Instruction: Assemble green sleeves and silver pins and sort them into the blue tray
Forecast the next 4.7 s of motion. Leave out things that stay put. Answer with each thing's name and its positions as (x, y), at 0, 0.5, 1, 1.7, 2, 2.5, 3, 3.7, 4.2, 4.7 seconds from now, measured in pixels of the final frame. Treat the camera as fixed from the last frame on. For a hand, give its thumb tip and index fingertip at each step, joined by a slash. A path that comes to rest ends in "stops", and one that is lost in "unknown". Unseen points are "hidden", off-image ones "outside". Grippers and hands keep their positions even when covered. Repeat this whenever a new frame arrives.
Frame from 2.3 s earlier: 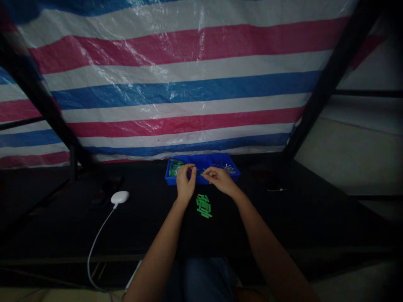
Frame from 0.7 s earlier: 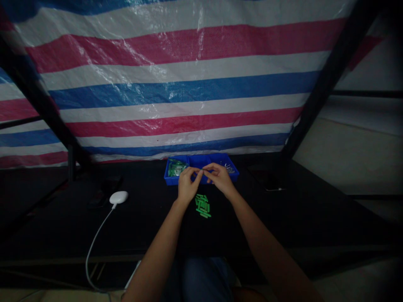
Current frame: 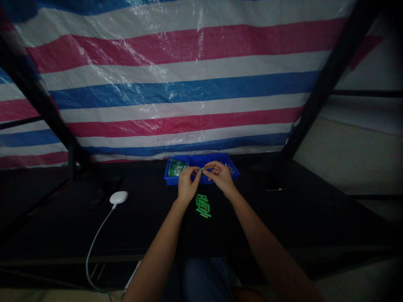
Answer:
right hand: (203, 171)/(206, 167) (202, 172)/(203, 168) (201, 173)/(202, 171) (204, 171)/(202, 170) (203, 172)/(201, 170) (203, 174)/(200, 170) (202, 173)/(203, 173) (208, 170)/(208, 170) (209, 172)/(211, 174) (203, 174)/(202, 175)

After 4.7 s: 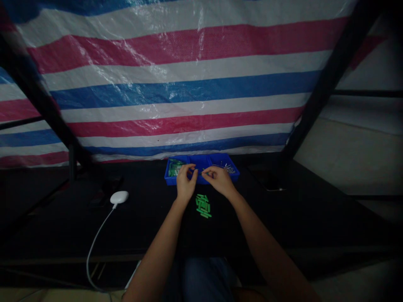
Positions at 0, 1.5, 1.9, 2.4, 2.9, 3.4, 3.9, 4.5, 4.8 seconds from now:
left hand: (197, 171)/(196, 166) (196, 171)/(197, 168) (202, 173)/(202, 171) (206, 176)/(206, 176) (202, 172)/(202, 171) stops
right hand: (204, 174)/(202, 175) (197, 190)/(197, 191) (207, 168)/(207, 167) (206, 168)/(207, 167) (204, 170)/(203, 169) (203, 174)/(201, 171) (203, 175)/(200, 172) (204, 171)/(203, 169) (203, 171)/(203, 169)

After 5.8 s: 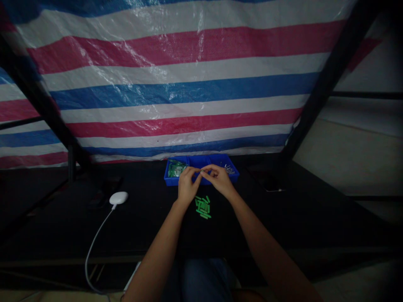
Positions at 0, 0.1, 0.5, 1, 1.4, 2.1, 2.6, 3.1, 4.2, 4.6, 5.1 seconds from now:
green sleeve: hidden hidden hidden hidden hidden hidden hidden hidden hidden (199, 178) (202, 170)
right hand: (202, 173)/(201, 170) (203, 172)/(202, 170) (204, 171)/(203, 170) (204, 172)/(203, 168) (204, 172)/(203, 169) (208, 172)/(206, 171) (209, 173)/(207, 172) (203, 178)/(202, 177) (197, 195)/(197, 195) (198, 182)/(198, 181) (203, 172)/(204, 171)

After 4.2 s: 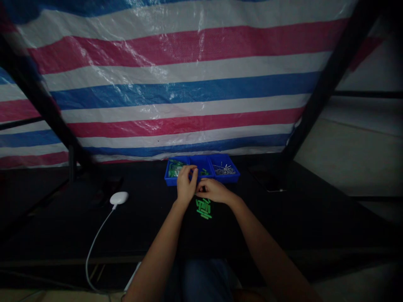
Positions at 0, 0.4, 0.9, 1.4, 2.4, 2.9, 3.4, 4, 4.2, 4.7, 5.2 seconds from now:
green sleeve: hidden (199, 178) (203, 170) stops
left hand: (197, 170)/(198, 169) (197, 170)/(198, 168) (203, 173)/(203, 172) stops
right hand: (198, 195)/(197, 195) (199, 182)/(198, 181) (203, 172)/(204, 171) (203, 174)/(204, 172) (204, 172)/(205, 169) (204, 172)/(205, 166) (203, 174)/(203, 168) (204, 171)/(204, 170) stops

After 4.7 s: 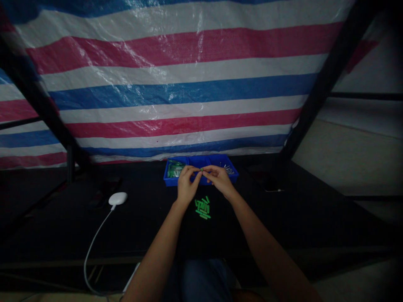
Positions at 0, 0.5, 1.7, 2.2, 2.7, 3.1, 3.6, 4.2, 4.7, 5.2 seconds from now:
pile of green sleeves: (202, 208) (202, 208) (202, 208) (202, 208) (202, 207) (198, 207) (199, 193) stops
right hand: (202, 173)/(202, 171) (202, 171)/(201, 171) (206, 174)/(204, 175) (200, 184)/(199, 185) (207, 222)/(196, 199) (201, 219)/(194, 204) (198, 196)/(197, 194) (197, 191)/(196, 193) (202, 173)/(201, 173) (203, 171)/(202, 168)

